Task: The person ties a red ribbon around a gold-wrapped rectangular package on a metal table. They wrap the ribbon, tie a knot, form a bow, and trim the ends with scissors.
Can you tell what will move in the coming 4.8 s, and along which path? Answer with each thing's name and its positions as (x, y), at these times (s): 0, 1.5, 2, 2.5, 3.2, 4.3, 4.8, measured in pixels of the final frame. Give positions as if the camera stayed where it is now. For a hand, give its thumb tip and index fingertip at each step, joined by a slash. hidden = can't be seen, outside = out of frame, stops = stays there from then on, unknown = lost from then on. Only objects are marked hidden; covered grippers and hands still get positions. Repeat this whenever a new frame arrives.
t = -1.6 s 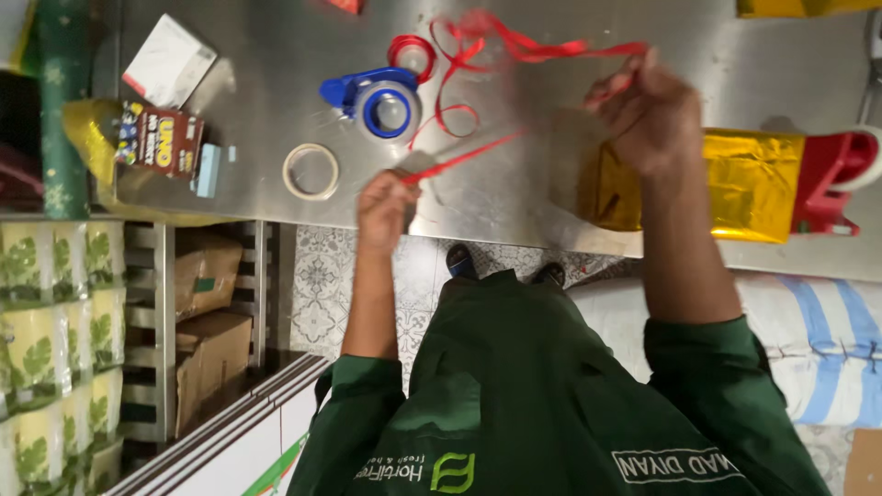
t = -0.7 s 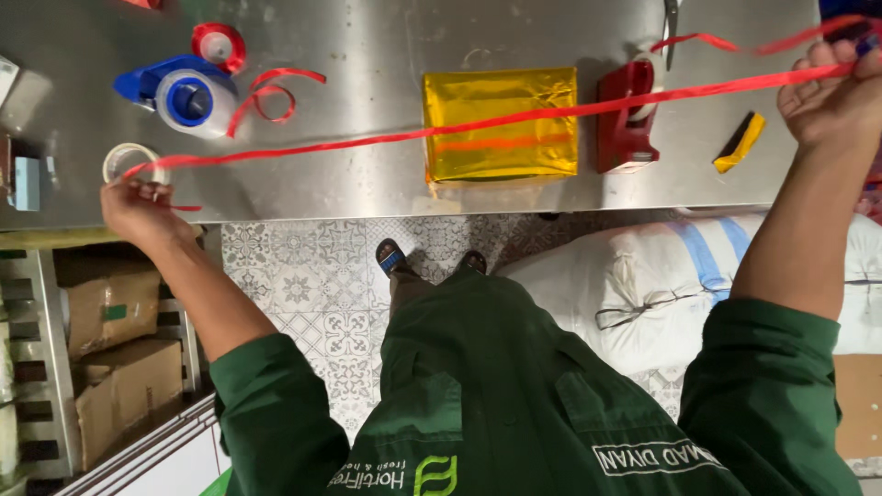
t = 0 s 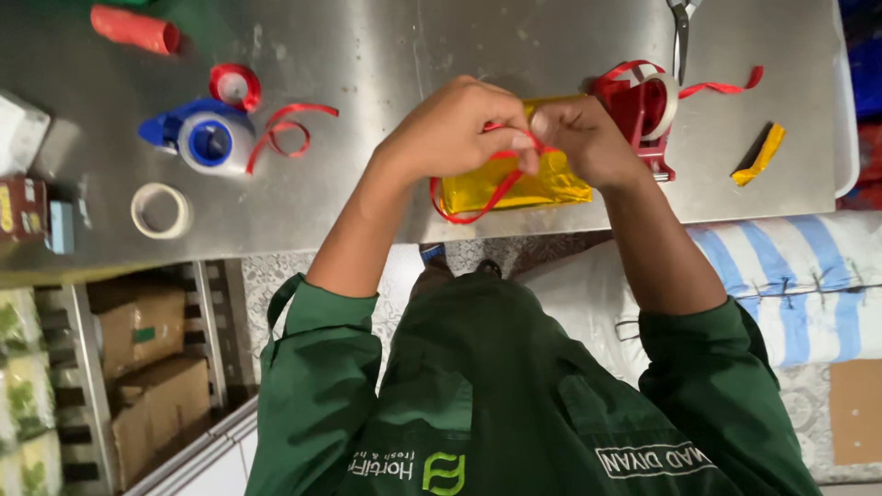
gold-wrapped rectangular package: (513, 168) (513, 168) (513, 168) (513, 168) (502, 110) (533, 135) (534, 167)
long red ribbon: (524, 149) (548, 101) (528, 127) (514, 116) (585, 90) (604, 124) (638, 136)
left hand: (524, 140)/(521, 137) (415, 85)/(410, 104) (364, 135)/(370, 148) (363, 135)/(363, 147) (554, 72)/(557, 66) (511, 96)/(487, 92) (477, 127)/(471, 133)
right hand: (533, 121)/(535, 151) (619, 105)/(622, 116) (615, 116)/(622, 119) (612, 102)/(620, 107) (605, 115)/(638, 74) (609, 140)/(593, 148) (595, 100)/(584, 109)

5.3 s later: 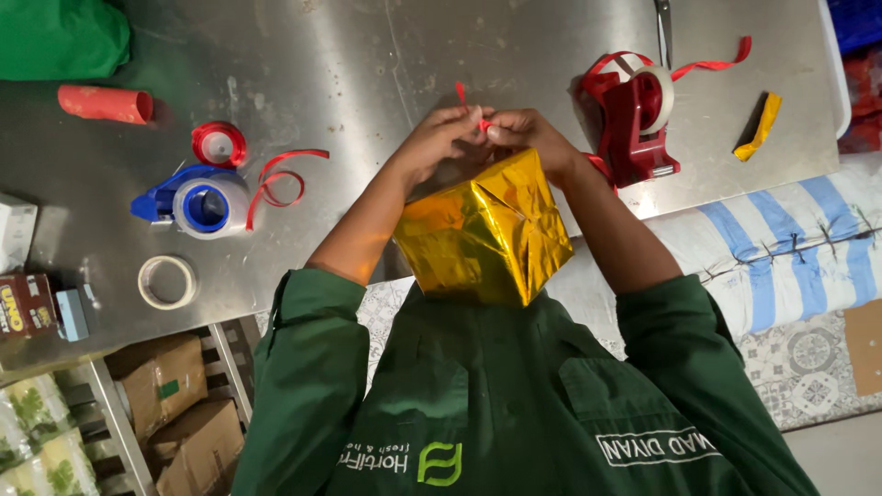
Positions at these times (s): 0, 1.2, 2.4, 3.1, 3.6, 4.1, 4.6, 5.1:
gold-wrapped rectangular package: (484, 231) (467, 197) (438, 130) stops
long red ribbon: (579, 152) (559, 177) (507, 192) (487, 163) (477, 156) (474, 152) (478, 154) (473, 141)
left hand: (478, 109)/(491, 114) (426, 114)/(424, 128) (348, 63)/(343, 73) (428, 86)/(411, 98) (442, 137)/(438, 135) (441, 119)/(438, 115) (447, 122)/(443, 115) (461, 146)/(454, 145)
right hand: (489, 130)/(482, 143) (517, 210)/(523, 199) (524, 196)/(529, 209) (485, 151)/(488, 165) (457, 116)/(454, 128) (458, 108)/(459, 122) (449, 109)/(444, 117) (460, 104)/(466, 118)

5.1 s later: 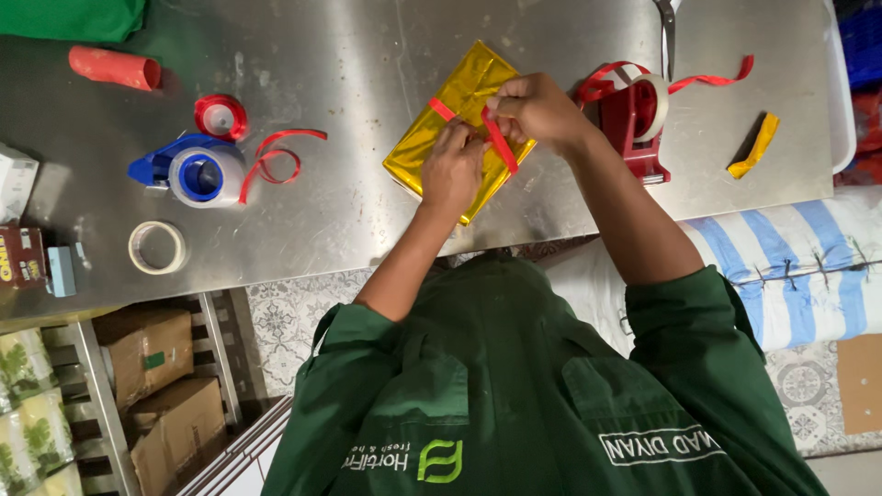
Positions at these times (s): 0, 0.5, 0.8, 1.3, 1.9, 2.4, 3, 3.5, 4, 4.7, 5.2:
long red ribbon: (500, 142) (491, 143) (491, 144) (478, 135) (469, 125) (466, 124) (450, 115) (484, 138) (469, 133) (458, 129) (450, 128)
left hand: (487, 146)/(480, 145) (483, 164)/(479, 144) (481, 165)/(480, 135) (476, 169)/(478, 141) (480, 167)/(479, 142) (480, 172)/(482, 139) (482, 174)/(485, 139) (464, 151)/(477, 126) (437, 107)/(422, 102) (431, 101)/(417, 97) (417, 102)/(419, 90)
right hand: (491, 103)/(495, 119) (469, 96)/(469, 112) (456, 98)/(456, 105) (442, 85)/(448, 96) (424, 59)/(434, 76) (413, 66)/(425, 85) (460, 28)/(464, 10) (502, 159)/(494, 141) (500, 165)/(495, 145) (490, 157)/(493, 150) (488, 153)/(488, 147)

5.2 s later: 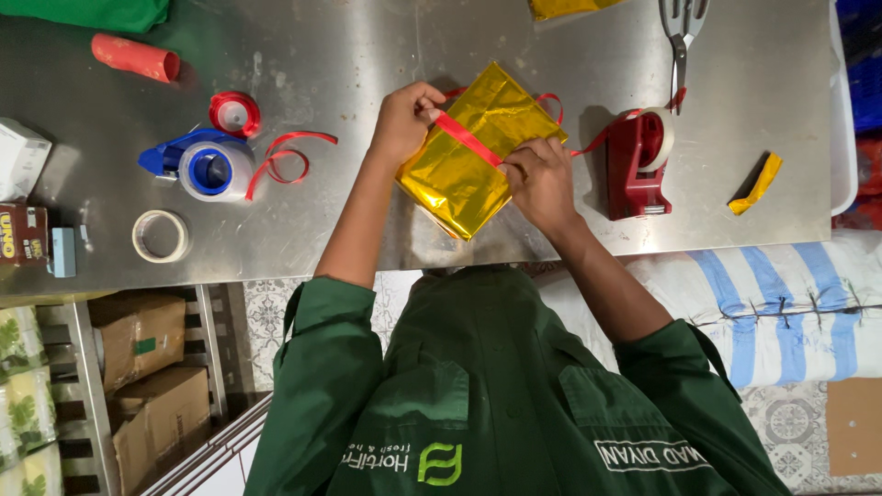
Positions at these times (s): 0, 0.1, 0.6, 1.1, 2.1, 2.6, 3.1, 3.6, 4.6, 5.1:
gold-wrapped rectangular package: (481, 150) (481, 150) (476, 148) (472, 148) (469, 151) (469, 154) (484, 153) (487, 151) (489, 142) (480, 132)
long red ribbon: (469, 141) (470, 140) (476, 147) (490, 131) (487, 129) (484, 127) (481, 119) (487, 128) (509, 135) (529, 216)
left hand: (438, 113)/(441, 101) (444, 114)/(445, 102) (457, 136)/(438, 95) (479, 182)/(470, 151) (473, 137)/(471, 132) (477, 137)/(473, 130) (484, 139)/(484, 130) (489, 143)/(492, 132) (527, 206)/(502, 154) (495, 204)/(494, 149)
right hand: (504, 168)/(505, 162) (501, 168)/(505, 161) (515, 150)/(520, 150) (508, 150)/(510, 148) (496, 143)/(497, 142) (490, 137)/(490, 133) (493, 132)/(487, 128) (498, 146)/(483, 129) (574, 160)/(578, 131) (558, 227)/(559, 203)

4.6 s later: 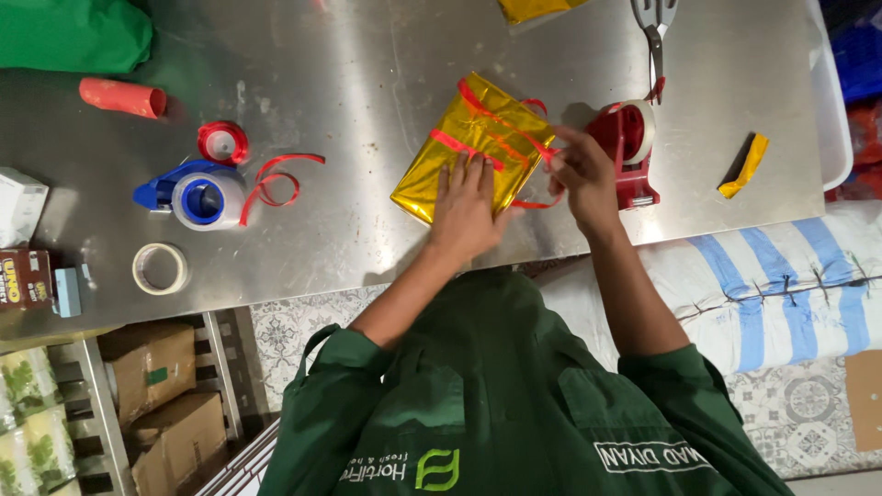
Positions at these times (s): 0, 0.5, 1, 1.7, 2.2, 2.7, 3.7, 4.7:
long red ribbon: (489, 145) (516, 221) (530, 237) (530, 237) (530, 237) (491, 167) (486, 156) (482, 150)
left hand: (515, 211)/(486, 162) (484, 211)/(478, 157) (488, 211)/(493, 162) (486, 218)/(492, 166) (490, 217)/(495, 165) (493, 220)/(493, 171) (494, 220)/(501, 174) (496, 221)/(503, 176)
right hand: (557, 162)/(559, 133) (549, 228)/(549, 204) (642, 181)/(638, 187) (632, 216)/(630, 222) (604, 225)/(599, 229) (505, 153)/(504, 151) (501, 158)/(498, 157) (496, 160)/(486, 121)

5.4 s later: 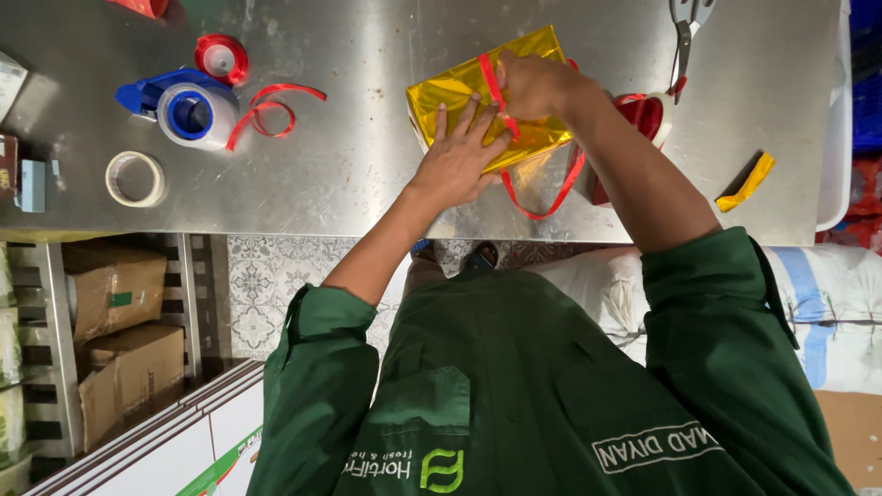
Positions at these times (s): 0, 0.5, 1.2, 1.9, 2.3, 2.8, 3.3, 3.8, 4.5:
gold-wrapped rectangular package: (491, 101) (490, 100) (500, 96) (477, 85) (475, 95) (487, 112) stops
long red ribbon: (500, 103) (501, 97) (501, 97) (505, 198) (488, 130) (499, 110) (497, 118) (498, 112) (494, 107)
left hand: (493, 182)/(508, 134) (495, 181)/(509, 134) (492, 184)/(501, 129) (466, 163)/(478, 118) (457, 169)/(475, 127) (435, 163)/(492, 127) (445, 169)/(501, 147) (479, 193)/(496, 155) (495, 181)/(491, 144)
right hand: (515, 112)/(510, 74) (513, 113)/(527, 60) (581, 147)/(590, 145) (522, 227)/(521, 219) (553, 172)/(548, 164) (501, 80)/(509, 61) (497, 81)/(504, 71) (502, 74)/(510, 65) (498, 74)/(513, 59)

